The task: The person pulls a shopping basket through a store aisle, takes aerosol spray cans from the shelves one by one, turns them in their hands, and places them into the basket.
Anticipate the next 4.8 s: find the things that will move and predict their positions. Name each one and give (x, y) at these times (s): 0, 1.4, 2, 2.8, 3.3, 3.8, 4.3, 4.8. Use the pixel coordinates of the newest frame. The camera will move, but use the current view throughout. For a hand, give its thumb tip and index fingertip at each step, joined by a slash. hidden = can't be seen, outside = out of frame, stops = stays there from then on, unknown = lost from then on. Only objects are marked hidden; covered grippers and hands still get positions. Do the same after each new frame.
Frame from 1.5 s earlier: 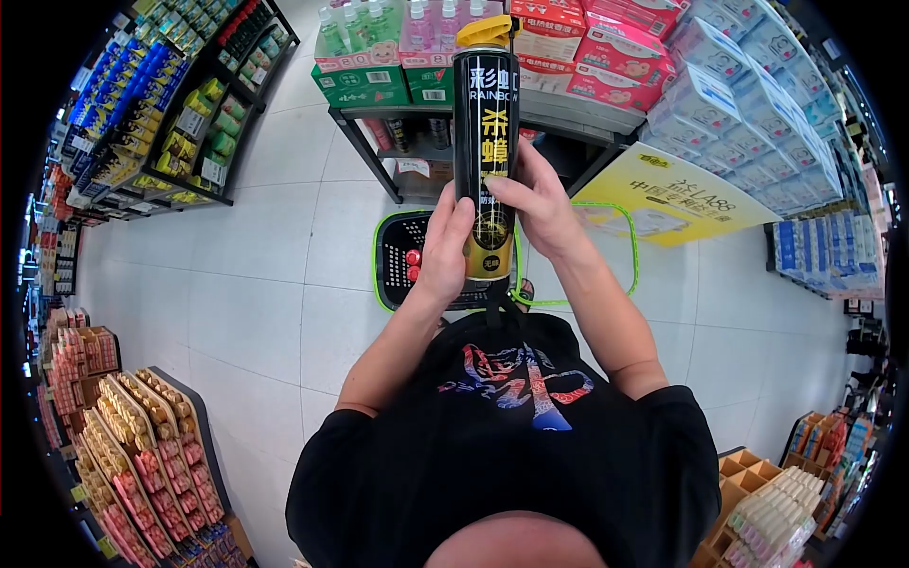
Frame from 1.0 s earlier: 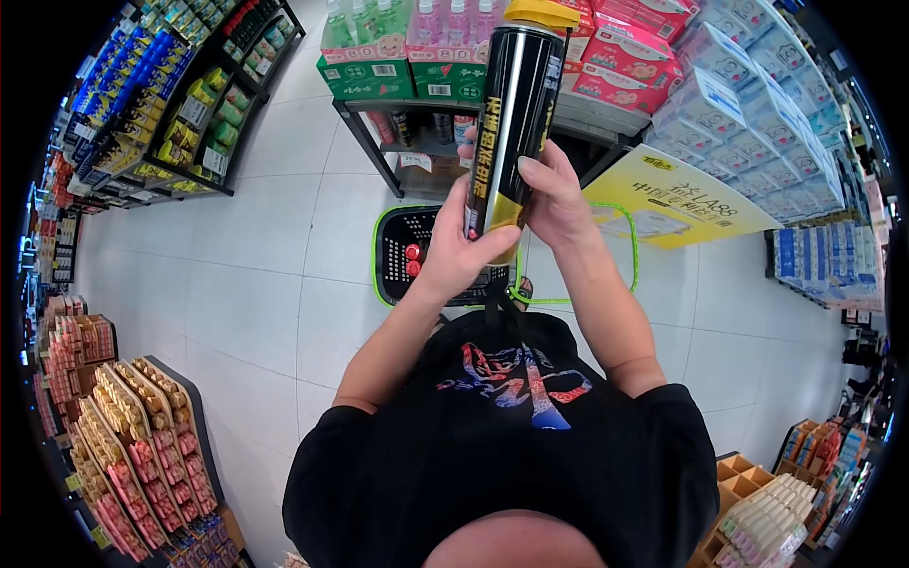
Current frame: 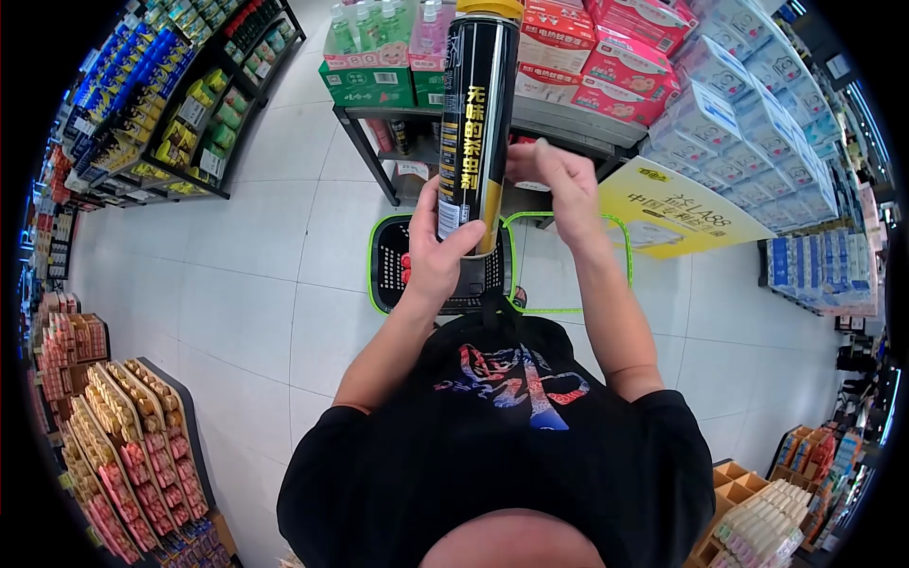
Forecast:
black aerosol can with yellow cap: (477, 128) (535, 173) (538, 179) (519, 197) (513, 220) (499, 243) (455, 255) (429, 249)
left hand: (479, 223)/(458, 174) (524, 261)/(509, 209) (515, 268)/(518, 223) (511, 269)/(502, 230) (503, 283)/(489, 246) (478, 295)/(465, 251) (456, 286)/(440, 261) (432, 262)/(432, 258)
right hand: (531, 152)/(507, 147) (544, 139)/(528, 126) (563, 147)/(527, 126) (507, 221)/(519, 145) (505, 234)/(517, 167) (521, 244)/(518, 200) (451, 265)/(457, 231) (421, 255)/(425, 237)

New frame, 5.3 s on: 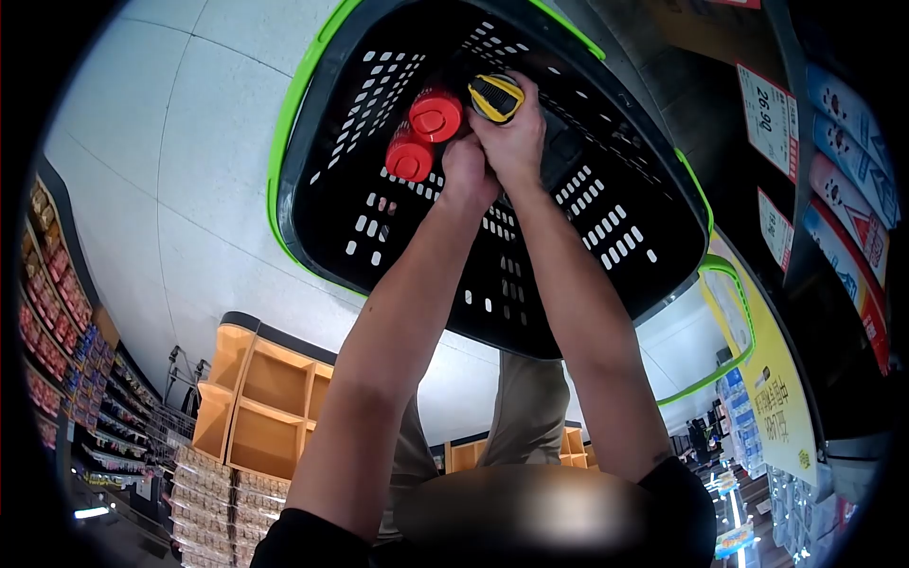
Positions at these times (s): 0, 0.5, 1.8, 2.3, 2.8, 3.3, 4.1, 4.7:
left hand: (478, 125)/(494, 111) (482, 138)/(480, 117) (289, 418)/(294, 397) (414, 539)/(422, 513) (199, 547)/(226, 495) unknown
right hand: (471, 110)/(507, 75) (466, 125)/(498, 77) (445, 475)/(454, 447) (595, 439)/(609, 402) unknown

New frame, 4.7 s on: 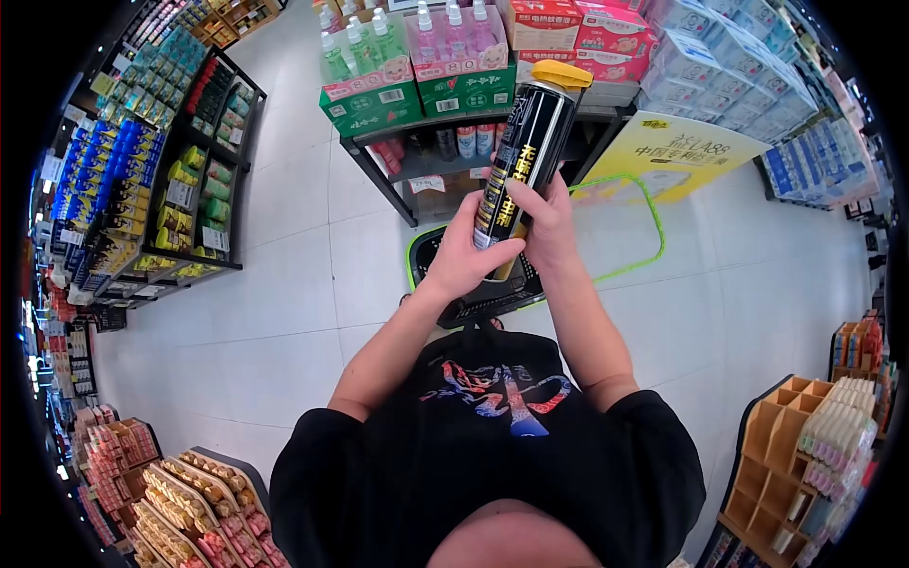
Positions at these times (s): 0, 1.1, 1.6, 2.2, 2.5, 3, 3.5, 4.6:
black aerosol can with yellow cap: (524, 168) (502, 200) (501, 199) (487, 182) (487, 182) (468, 243) (468, 280) (457, 280)
left hand: (518, 244)/(499, 198) (404, 206)/(420, 186) (396, 223)/(405, 190) (432, 240)/(414, 190) (439, 253)/(432, 197) (453, 265)/(448, 236) (452, 265)/(454, 256) (465, 271)/(457, 264)
right hand: (512, 184)/(513, 149) (564, 221)/(554, 160) (567, 206)/(560, 148) (520, 169)/(514, 149) (479, 197)/(493, 156) (446, 260)/(456, 230) (457, 275)/(470, 259) (453, 278)/(462, 264)

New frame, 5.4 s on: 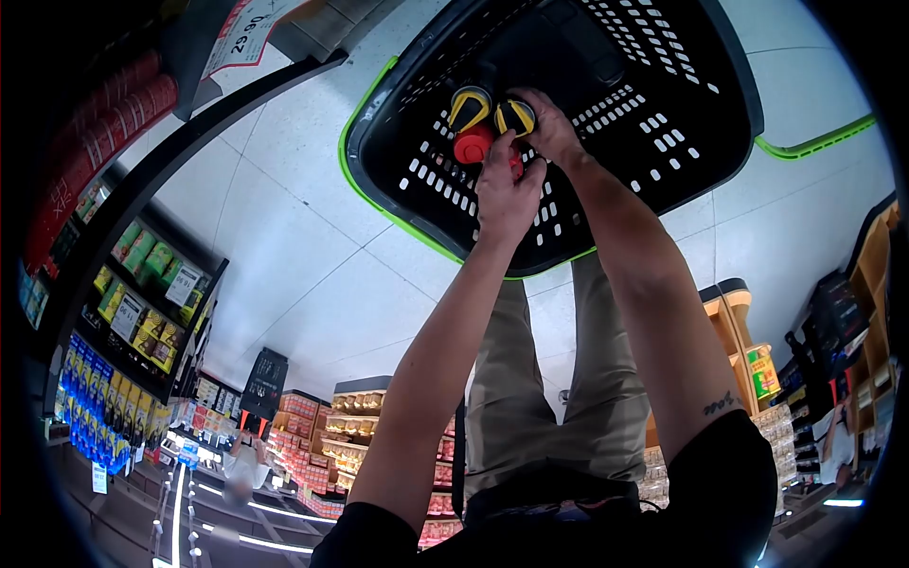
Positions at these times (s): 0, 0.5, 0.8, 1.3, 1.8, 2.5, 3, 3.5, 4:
black aerosol can with yellow cap: (514, 116) (501, 131) (479, 140) stops
black shopping basket with green rim and handle: (551, 111) (551, 111) (551, 111) (530, 138) (524, 142) (512, 223) (564, 349) (530, 333) (439, 356)
left hand: (541, 160)/(510, 133) (532, 172)/(506, 143) (502, 195)/(485, 170) (509, 339)/(492, 314) (511, 394)/(496, 370) (466, 418)/(447, 388) (607, 420)/(591, 385) (713, 441)/(700, 401) (677, 436)/(657, 400)
right hand: (519, 131)/(509, 90) (535, 131)/(532, 90) (676, 118)/(679, 97) (744, 213)/(747, 193) (738, 245)/(739, 234) (871, 372)/(873, 357) (834, 436)/(838, 430) (849, 378)/(849, 370) (763, 426)/(766, 411)

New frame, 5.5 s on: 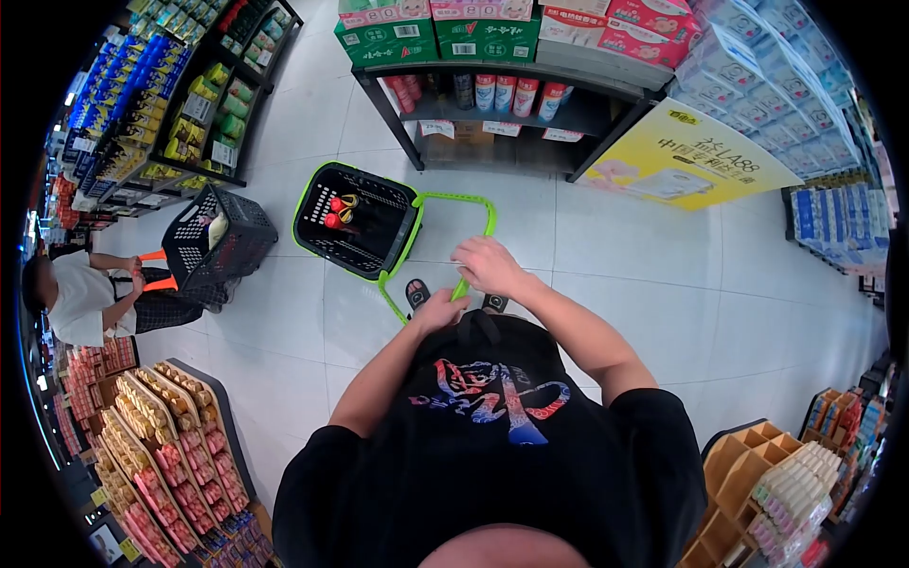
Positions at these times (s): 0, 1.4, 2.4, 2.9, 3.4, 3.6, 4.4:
black shopping basket with green rim and handle: (357, 220) (350, 226) (345, 238) stops
left hand: (468, 303)/(465, 309) (439, 297)/(444, 304) (446, 317)/(453, 316) (449, 316)/(447, 311) (443, 310)/(442, 308) (441, 310)/(440, 307) (437, 296)/(435, 293)
right hand: (461, 269)/(458, 263) (442, 312)/(444, 301) (450, 320)/(444, 310) (448, 315)/(448, 310) (446, 313)/(451, 306) (441, 312)/(450, 307) (437, 299)/(449, 299)

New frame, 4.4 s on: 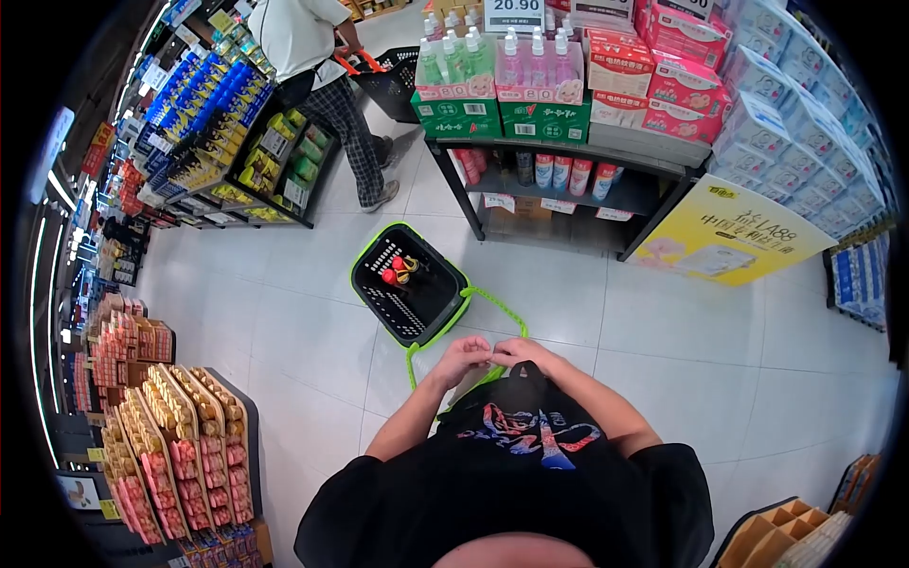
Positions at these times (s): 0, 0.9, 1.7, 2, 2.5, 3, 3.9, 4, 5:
black shopping basket with green rim and handle: (411, 285) (407, 288) (400, 289) (396, 287) (378, 272) (347, 247) (352, 164) (354, 153) (377, 106)
left hand: (489, 355)/(488, 352) (493, 361)/(491, 359) (430, 384)/(412, 378) (419, 392)/(397, 392) (396, 393)/(399, 390) (350, 356)/(352, 354) (308, 251)/(310, 248) (308, 238)/(311, 235) (325, 178)/(330, 176)
right hand: (489, 357)/(499, 360) (492, 366)/(500, 362) (485, 372)/(491, 368) (476, 376)/(483, 372) (444, 365)/(452, 360) (388, 345)/(400, 344) (327, 245)/(334, 253) (326, 232)/(332, 239) (331, 183)/(340, 187)

